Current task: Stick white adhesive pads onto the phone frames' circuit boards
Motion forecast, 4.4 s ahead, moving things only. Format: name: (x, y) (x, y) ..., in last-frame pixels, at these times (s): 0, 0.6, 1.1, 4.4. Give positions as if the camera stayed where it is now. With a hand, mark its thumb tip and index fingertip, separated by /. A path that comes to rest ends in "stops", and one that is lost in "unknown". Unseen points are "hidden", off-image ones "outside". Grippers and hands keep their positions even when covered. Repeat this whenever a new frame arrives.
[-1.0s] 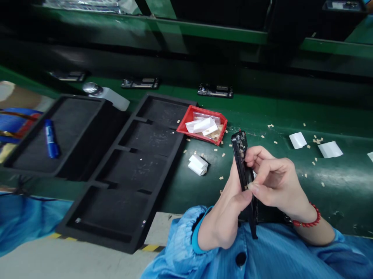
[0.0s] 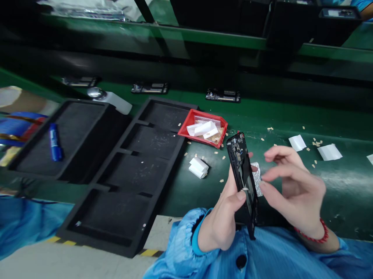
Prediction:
black phone frame with circuit board: (243, 182) (241, 182) (241, 178) (224, 175)
left hand: (242, 184)/(251, 152) (242, 194)/(252, 157) (250, 208)/(243, 157) (209, 161)/(221, 161)
right hand: (252, 185)/(257, 185) (244, 193)/(242, 198) (239, 195)/(242, 198) (222, 162)/(223, 167)

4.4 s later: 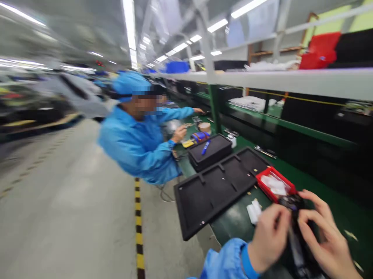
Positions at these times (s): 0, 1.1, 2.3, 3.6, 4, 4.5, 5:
black phone frame with circuit board: (297, 232) (295, 222) (307, 242) (315, 243) stops
left hand: (290, 212)/(295, 221) (282, 221)/(287, 224) (293, 231)/(291, 207) (298, 231)/(298, 209) (298, 228)/(299, 211) (298, 229)/(296, 208) (299, 229)/(298, 206)
right hand: (301, 220)/(300, 225) (299, 232)/(315, 252) (306, 235)/(310, 234) (311, 233)/(315, 239) (310, 233)/(314, 237) (313, 236)/(312, 231) (316, 236)/(320, 229)

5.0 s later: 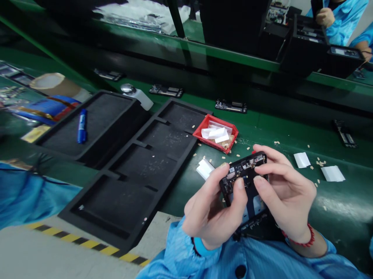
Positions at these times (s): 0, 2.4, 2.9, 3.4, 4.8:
black phone frame with circuit board: (249, 192) hidden hidden (234, 157) (239, 199)

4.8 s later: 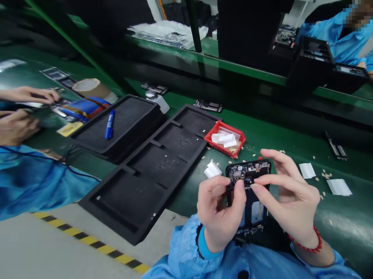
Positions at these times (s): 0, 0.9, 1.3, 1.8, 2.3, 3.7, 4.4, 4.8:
black phone frame with circuit board: (249, 197) (255, 194) (255, 194) (255, 196) (230, 195) (253, 192) (248, 202) (253, 202)
sheet of white adhesive pads: hidden hidden hidden hidden (268, 194) (271, 206) (278, 200) (278, 200)
left hand: (238, 182)/(229, 183) (242, 185)/(234, 169) (246, 181)/(234, 166) (245, 179)/(233, 164) (230, 179)/(213, 155) (260, 186)/(262, 188) (252, 193)/(256, 176) (256, 197)/(260, 166)
right hand: (252, 183)/(253, 185) (255, 182)/(257, 191) (257, 182)/(257, 188) (257, 177)/(266, 178) (268, 172)/(267, 163) (271, 191)/(269, 193) (262, 174)/(257, 174) (259, 170)/(256, 174)

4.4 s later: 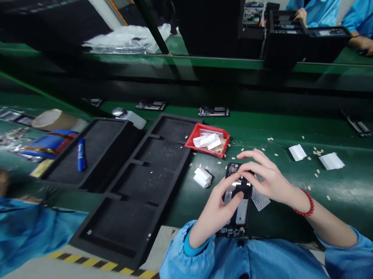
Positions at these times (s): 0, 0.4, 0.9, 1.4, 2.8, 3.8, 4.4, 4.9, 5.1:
black phone frame with circuit board: (237, 201) (240, 202) (242, 203) (246, 195) (243, 185) (236, 186) (236, 176) (294, 112) (306, 118)
black phone frame with circuit board: (214, 112) (214, 112) (214, 112) (214, 112) (214, 112) (214, 112) (214, 112) (214, 112) (244, 109)
left hand: (240, 191)/(242, 173) (244, 195)/(242, 163) (241, 195)/(226, 157) (242, 189)/(260, 184) (240, 185)/(247, 160) (220, 195)/(248, 198) (225, 167)/(233, 159) (219, 163)/(218, 152) (229, 165)/(229, 155)
right hand: (244, 171)/(239, 172) (240, 167)/(238, 172) (248, 168)/(249, 174) (245, 187)/(251, 195) (254, 184)/(254, 187) (239, 199)/(230, 199) (245, 187)/(249, 159) (288, 105)/(290, 100) (252, 109)/(254, 104)

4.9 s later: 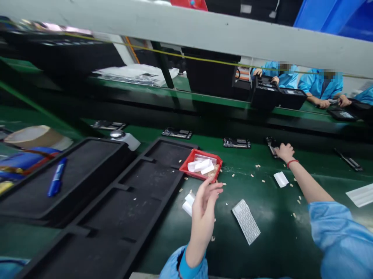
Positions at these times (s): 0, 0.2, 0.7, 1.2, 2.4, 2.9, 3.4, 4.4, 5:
black phone frame with circuit board: (273, 146) (280, 154) stops
black phone frame with circuit board: (237, 143) (237, 143) (221, 177) (231, 188) (224, 213) (220, 239) (225, 219) stops
left hand: (214, 187)/(213, 177) (224, 189)/(223, 180) (215, 179)/(212, 171) (219, 196)/(224, 192) (199, 205)/(200, 218) (192, 209)/(189, 237) (208, 208)/(206, 229) (215, 207)/(198, 193) (215, 203)/(199, 190)
right hand: (270, 138)/(271, 135) (242, 140)/(244, 135) (224, 191)/(230, 165) (224, 193)/(217, 193) (196, 160)/(199, 158) (220, 158)/(217, 161) (223, 205)/(218, 207) (219, 206)/(222, 213) (229, 203)/(222, 205)

